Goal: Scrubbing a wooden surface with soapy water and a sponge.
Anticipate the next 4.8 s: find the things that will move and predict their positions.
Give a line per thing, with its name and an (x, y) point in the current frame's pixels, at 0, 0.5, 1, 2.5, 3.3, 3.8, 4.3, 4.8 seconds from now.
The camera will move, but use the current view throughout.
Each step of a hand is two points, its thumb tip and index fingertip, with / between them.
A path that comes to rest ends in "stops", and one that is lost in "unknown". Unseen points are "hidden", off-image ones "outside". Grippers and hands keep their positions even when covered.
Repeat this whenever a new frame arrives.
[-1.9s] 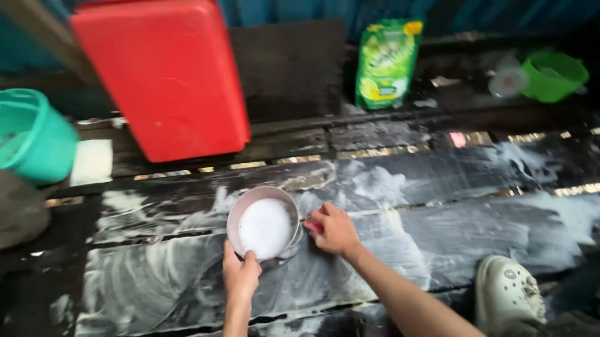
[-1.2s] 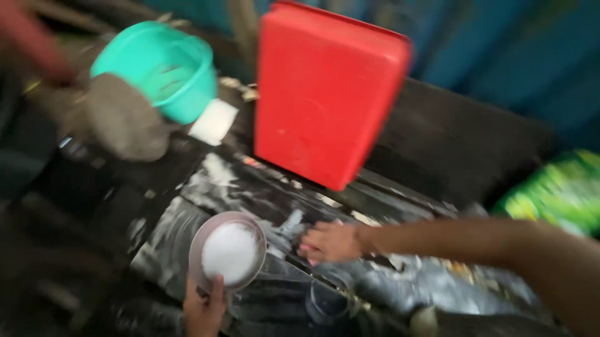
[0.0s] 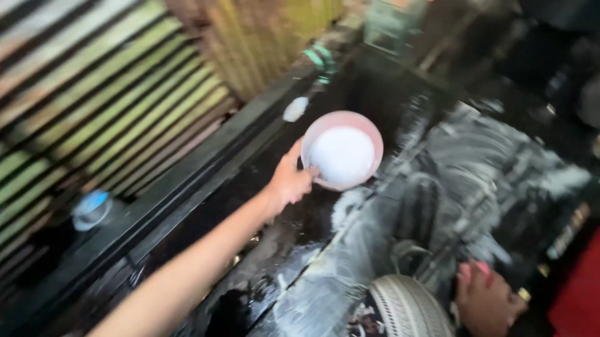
pink bowl of suds nested in a small saucepan: (342, 151) (171, 269) outside outside outside outside outside outside
pink scrub brush: (473, 273) (302, 206) (45, 332) outside outside outside outside outside
left hand: (316, 171)/(313, 138) (148, 301)/(136, 262) outside outside outside outside outside outside
right hand: (459, 272)/(476, 274) (308, 215)/(309, 181) outside/(43, 329) outside outside outside outside outside

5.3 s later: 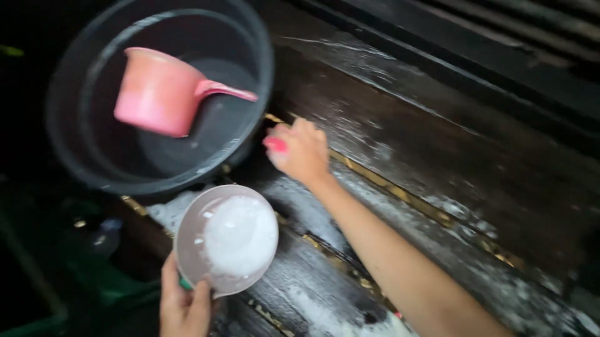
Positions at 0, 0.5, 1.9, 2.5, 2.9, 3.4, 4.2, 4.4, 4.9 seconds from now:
pink bowl of suds nested in a small saucepan: (226, 240) (219, 256) (195, 232) (200, 224) (205, 218) (256, 198) (318, 159) (329, 161) (333, 162)
pink scrub brush: (276, 145) (340, 178) (289, 193) (343, 241) (419, 287) (318, 232) (492, 261) (544, 294) (578, 329)
left hand: (203, 280)/(180, 247) (201, 294)/(171, 267) (188, 270)/(154, 252) (190, 267)/(159, 243) (190, 257)/(166, 228) (233, 231)/(214, 193) (315, 198)/(274, 126) (335, 220)/(330, 118) (333, 220)/(350, 118)
right hand: (276, 154)/(279, 140) (330, 185)/(335, 167) (285, 202)/(283, 189) (332, 246)/(337, 232) (405, 286)/(424, 278) (318, 242)/(322, 230) (475, 253)/(477, 255) (522, 281)/(533, 293) (549, 305)/(572, 306)

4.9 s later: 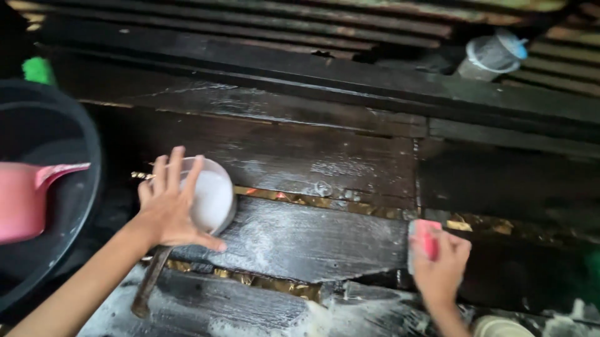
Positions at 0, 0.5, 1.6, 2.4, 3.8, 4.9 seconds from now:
pink bowl of suds nested in a small saucepan: (199, 197) (190, 189) (186, 184) (194, 185) (190, 189) (192, 191)
pink scrub brush: (425, 242) (296, 215) (242, 213) (371, 216) (402, 232) (327, 267)
left hand: (219, 246)/(200, 153) (221, 228)/(157, 155) (223, 222)/(156, 154) (223, 218)/(157, 153) (224, 220)/(154, 156) (216, 224)/(161, 158)
right hand: (403, 233)/(417, 227) (293, 221)/(282, 214) (251, 229)/(249, 215) (357, 219)/(353, 204) (381, 230)/(390, 221) (320, 271)/(308, 266)

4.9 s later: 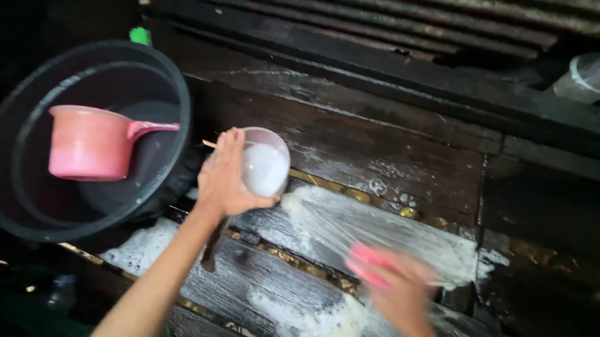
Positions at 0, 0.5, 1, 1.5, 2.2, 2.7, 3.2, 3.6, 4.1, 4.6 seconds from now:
pink bowl of suds nested in a small saucepan: (255, 165) (227, 194) (162, 244) (158, 242) (146, 243) (147, 245) (148, 239) stops
pink scrub brush: (369, 265) (296, 180) (237, 171) (264, 200) (211, 191) (217, 216) (258, 229) (222, 210) (202, 179) (261, 185)
left hand: (270, 200)/(235, 128) (234, 231)/(212, 150) (184, 278)/(138, 211) (184, 280)/(129, 217) (180, 264)/(113, 232) (182, 266)/(113, 234) (184, 263)/(116, 228) (184, 260)/(119, 230) (188, 259)/(125, 227) (186, 257)/(126, 228)
right hand: (361, 268)/(350, 259) (290, 200)/(290, 187) (236, 185)/(236, 175) (260, 208)/(262, 198) (211, 204)/(206, 194) (216, 224)/(209, 214) (248, 235)/(243, 225) (219, 215)/(217, 205) (202, 185)/(202, 174) (251, 187)/(256, 179)

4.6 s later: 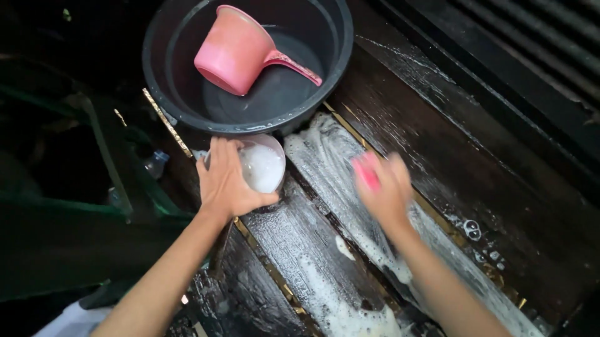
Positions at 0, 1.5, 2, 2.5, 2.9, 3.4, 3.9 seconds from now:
pink bowl of suds nested in a small saucepan: (254, 167) (276, 168) (401, 190) (588, 281) outside outside outside
pink scrub brush: (366, 172) (358, 193) outside outside outside outside (514, 302)
left hand: (274, 199)/(240, 147) (283, 204)/(259, 143) (392, 224)/(401, 146) (544, 315)/outside outside outside/(525, 300) outside/(527, 301)
right hand: (356, 169)/(365, 164) (355, 202)/(362, 189) outside outside outside outside (528, 324)/(520, 302)

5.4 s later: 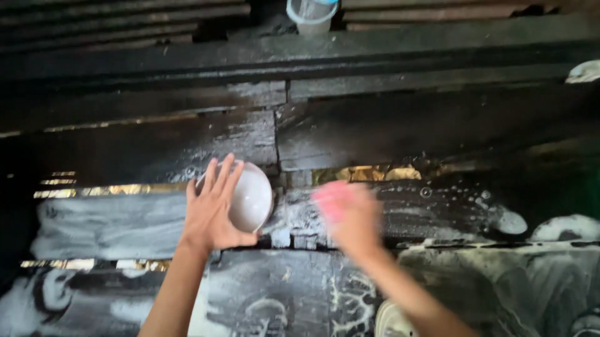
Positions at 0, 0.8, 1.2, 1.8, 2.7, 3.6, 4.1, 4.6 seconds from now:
pink bowl of suds nested in a small saucepan: (237, 198) (226, 193) (228, 188) (226, 186) (225, 190) (229, 193) (232, 187) (235, 189)
pink scrub brush: (330, 200) (378, 217) (334, 210) (403, 226) (286, 202) (351, 194) (321, 200) (475, 201)
left hand: (252, 240)/(240, 161) (249, 230)/(222, 157) (262, 217)/(216, 156) (259, 213)/(214, 154) (262, 214)/(215, 155) (269, 208)/(215, 156) (276, 219)/(225, 154) (261, 228)/(233, 155)
right hand: (327, 204)/(322, 200) (370, 219)/(370, 203) (328, 221)/(326, 206) (397, 225)/(390, 219) (290, 207)/(282, 205) (348, 194)/(343, 185) (320, 206)/(316, 196) (456, 195)/(469, 195)

